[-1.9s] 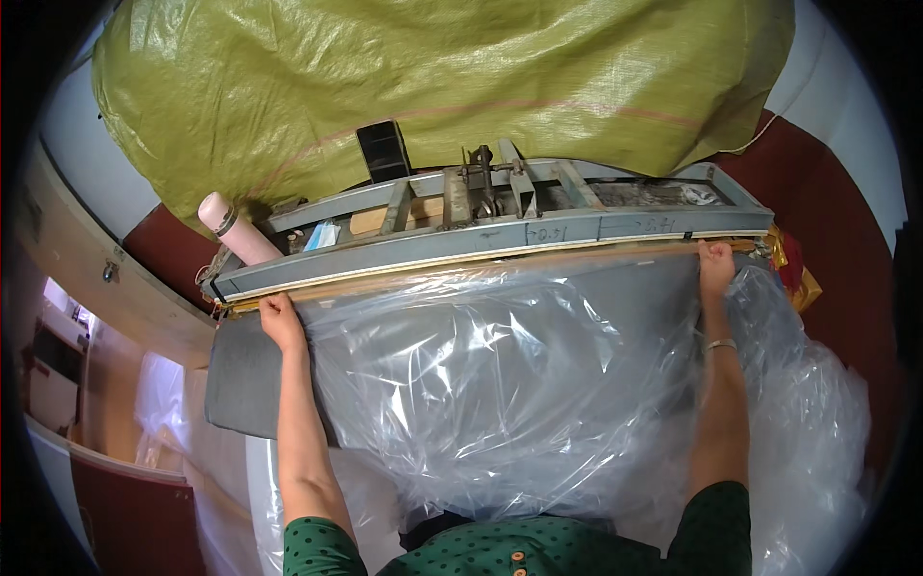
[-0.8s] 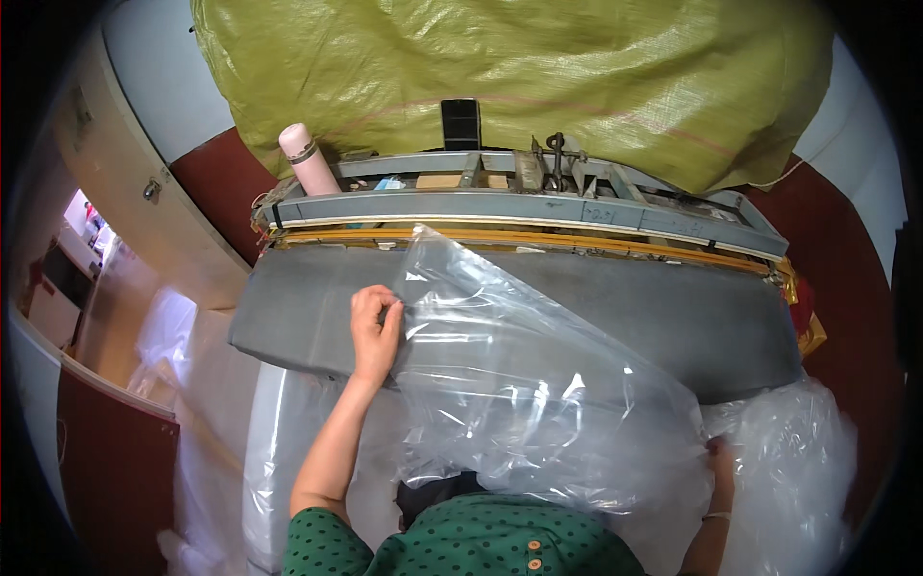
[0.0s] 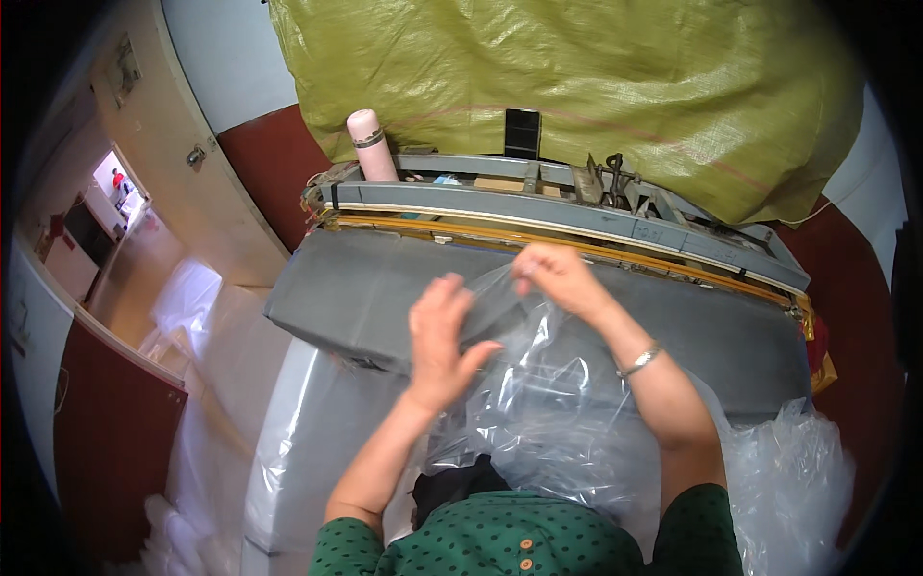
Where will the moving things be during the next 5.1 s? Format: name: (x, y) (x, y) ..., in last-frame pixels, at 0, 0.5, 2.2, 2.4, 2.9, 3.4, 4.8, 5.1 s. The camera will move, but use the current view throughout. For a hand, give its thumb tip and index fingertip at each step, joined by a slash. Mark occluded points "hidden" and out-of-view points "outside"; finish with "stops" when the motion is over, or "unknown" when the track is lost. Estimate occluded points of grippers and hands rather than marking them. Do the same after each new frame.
clear plastic sheet: (555, 389) (516, 369) (419, 383) (408, 388) (303, 436) (273, 470) (588, 398) (634, 395)
left hand: (490, 336)/(478, 318) (266, 330)/(266, 322) (301, 388)/(302, 382) (288, 410)/(288, 409) (232, 442)/(231, 442) (192, 454)/(195, 452) (564, 328)/(564, 253) (635, 309)/(635, 287)
right hand: (526, 264)/(521, 267) (727, 267)/(720, 278) (778, 254)/(782, 244) (726, 217)/(728, 205) (358, 360)/(330, 316) (324, 437)/(342, 443) (652, 442)/(650, 444) (655, 472)/(652, 467)

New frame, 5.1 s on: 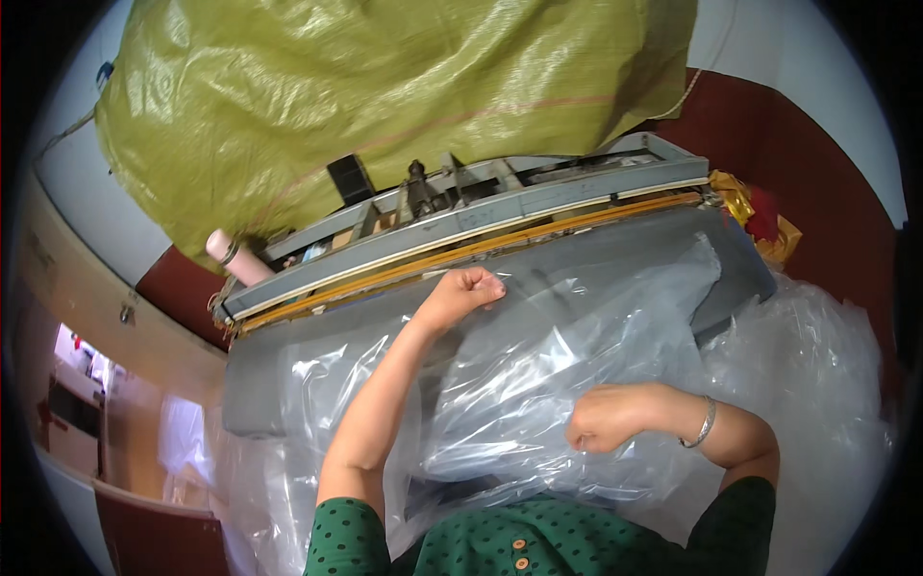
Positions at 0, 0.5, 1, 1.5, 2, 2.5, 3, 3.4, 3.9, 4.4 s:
clear plastic sheet: (534, 382) (543, 381) (579, 390) (577, 403) (432, 424) (468, 427) (453, 425) (460, 420) (487, 385) (482, 364)
left hand: (501, 297)/(501, 273) (496, 296)/(502, 249) (441, 375)/(441, 364) (422, 412)/(420, 356) (177, 445)/(177, 433) (274, 482)/(263, 458) (334, 407)/(321, 383) (323, 361)/(313, 357) (276, 336)/(279, 340) (274, 315)/(275, 321)
right hand: (590, 448)/(587, 442) (543, 243)/(525, 273) (678, 261)/(682, 263) (709, 248)/(716, 250) (723, 241)/(728, 239) (722, 240)/(724, 240) (726, 237)/(729, 238) (757, 239)/(751, 238) (681, 214)/(681, 219) (674, 201)/(678, 204)

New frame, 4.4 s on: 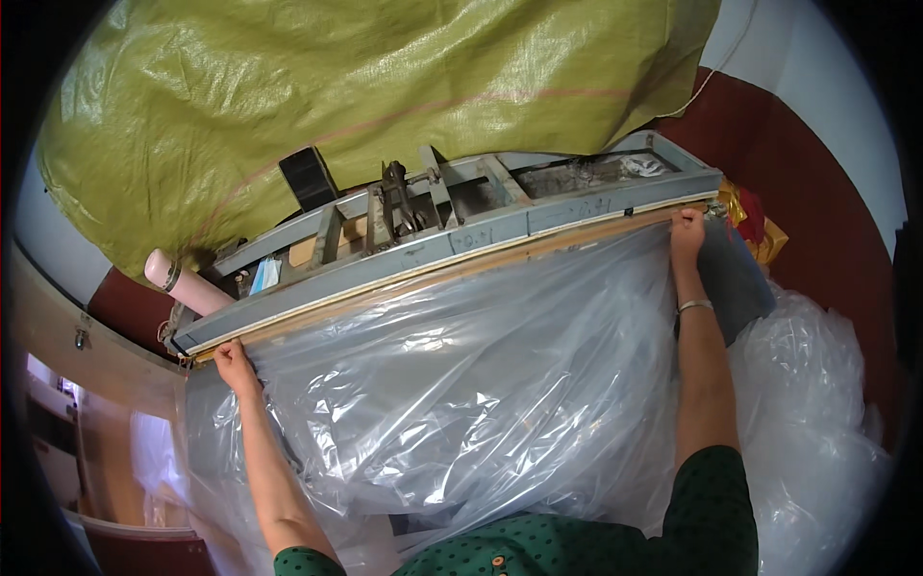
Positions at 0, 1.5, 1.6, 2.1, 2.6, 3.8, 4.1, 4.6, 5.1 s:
clear plastic sheet: (476, 396) (453, 461) (450, 461) (450, 423) (456, 404) (508, 412) (500, 446) (406, 501) (389, 521)
left hand: (232, 340)/(234, 346) (289, 429)/(266, 409) (269, 412)/(253, 397) (231, 368)/(234, 370) (227, 343)/(227, 349) (468, 554)/(464, 532) (331, 526)/(337, 525) (258, 483)/(194, 422) (256, 359)/(246, 364)
right hand: (678, 208)/(681, 211) (698, 280)/(710, 283) (697, 278)/(708, 282) (687, 244)/(687, 252) (657, 212)/(659, 216) (721, 240)/(727, 228) (620, 183)/(608, 164) (326, 304)/(322, 284) (265, 367)/(271, 344)

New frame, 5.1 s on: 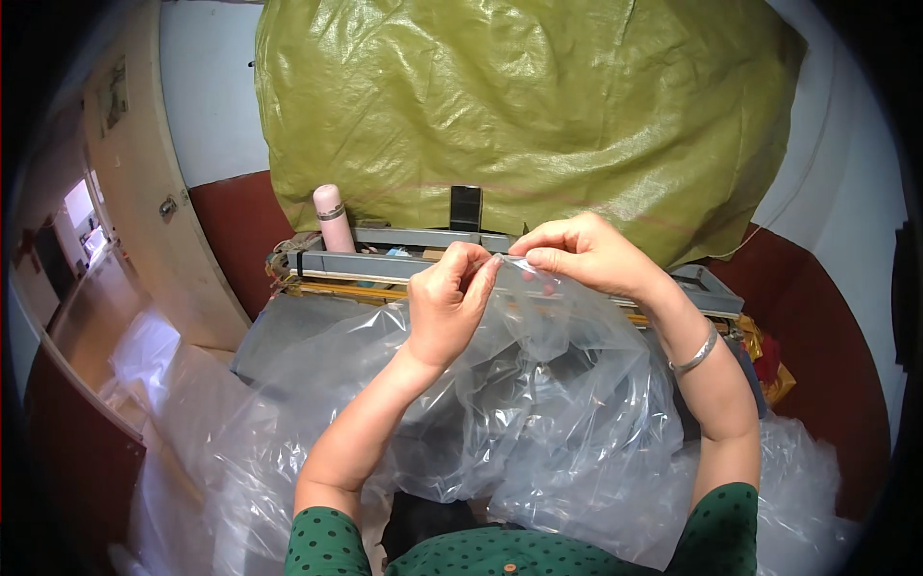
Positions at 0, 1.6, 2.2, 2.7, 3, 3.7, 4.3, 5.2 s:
clear plastic sheet: (512, 396) (451, 386) (521, 435) (596, 464) (596, 463) (568, 455) (538, 460) (508, 467)
left hand: (493, 262)/(484, 262) (177, 235)/(175, 240) (280, 309)/(273, 302) (629, 437)/(639, 432) (688, 459)/(682, 454) (541, 518)/(550, 501) (449, 452)/(460, 447) (537, 498)/(534, 500)
right hand: (529, 255)/(517, 256) (778, 394)/(774, 401) (751, 377)/(753, 383) (750, 371)/(744, 381) (748, 368)/(741, 374) (748, 365)/(746, 373) stops

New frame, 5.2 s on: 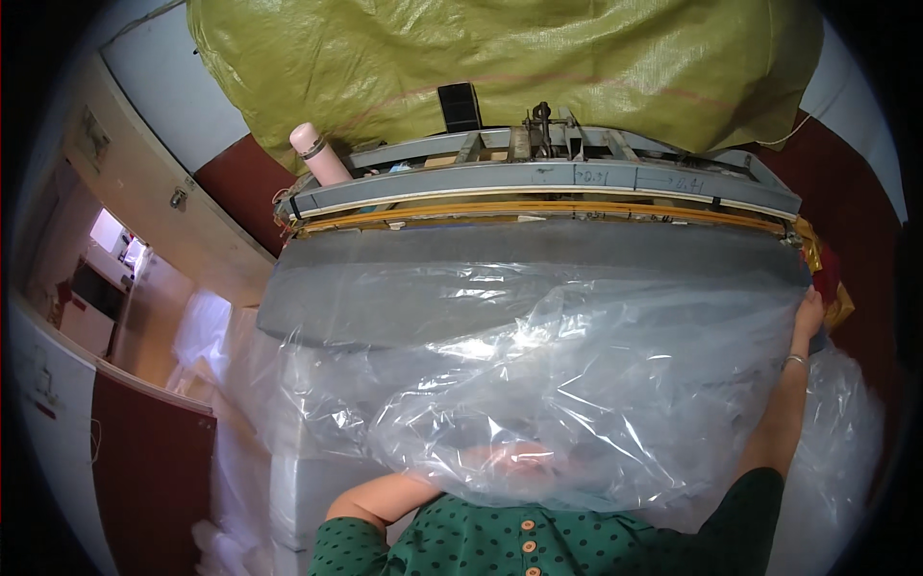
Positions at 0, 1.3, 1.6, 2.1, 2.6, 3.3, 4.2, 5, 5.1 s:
clear plastic sheet: (541, 389) (542, 389) (540, 379) (538, 383) (556, 362) (563, 329) (460, 350) (526, 394) (533, 376)
left hand: (559, 432)/(558, 432) (382, 282)/(375, 274) (403, 270)/(398, 273) (411, 274)/(406, 274) (350, 231)/(354, 237) (344, 226)/(340, 227) (298, 274)/(295, 268) (233, 287)/(234, 285) (206, 243)/(207, 248)
right hand: (812, 285)/(811, 291) (814, 288)/(813, 292) (815, 290)/(813, 292) (832, 305)/(827, 302) (778, 242)/(777, 249) (770, 232)/(773, 234) (383, 258)/(398, 252) (845, 349)/(839, 354) (841, 341)/(835, 346)

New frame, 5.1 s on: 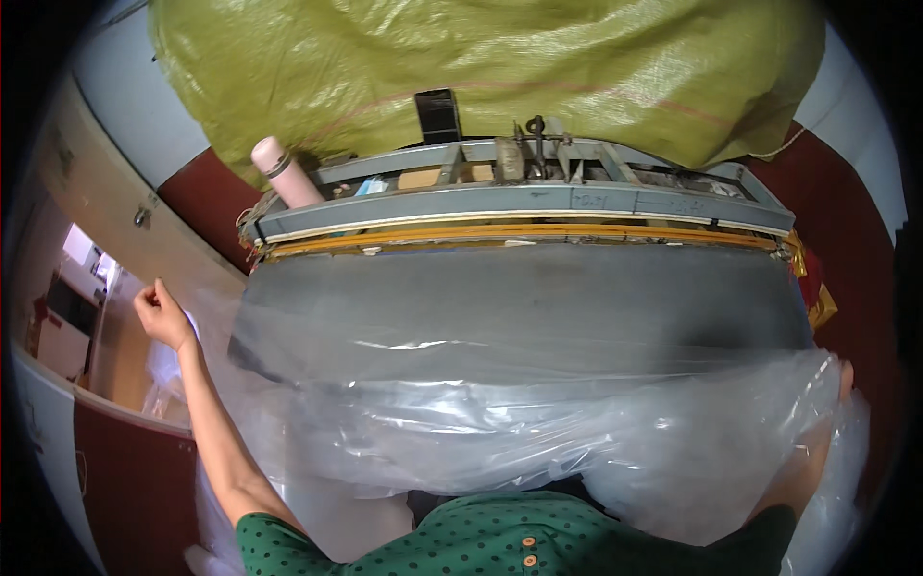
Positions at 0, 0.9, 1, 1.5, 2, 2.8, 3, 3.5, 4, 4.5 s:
clear plastic sheet: (534, 425) (602, 429) (600, 428) (617, 457) (560, 415) (543, 421) (516, 433) (523, 394) (527, 413) (523, 420)
left hand: (166, 281)/(168, 286) (517, 494)/(522, 474) (560, 501)/(564, 474) (455, 569)/(484, 550) (252, 408)/(256, 400) (248, 397)/(253, 387) (147, 367)/(150, 357) (334, 394)/(350, 352) (342, 343)/(331, 334) (340, 323)/(337, 327)
right hand: (826, 347)/(820, 352) (801, 312)/(803, 323) (801, 311)/(802, 321) (797, 317)/(798, 326) (794, 347)/(792, 345) (798, 306)/(800, 312) (796, 302)/(798, 308) (805, 311)/(804, 319) (804, 310)/(795, 313) (800, 310)/(800, 310)

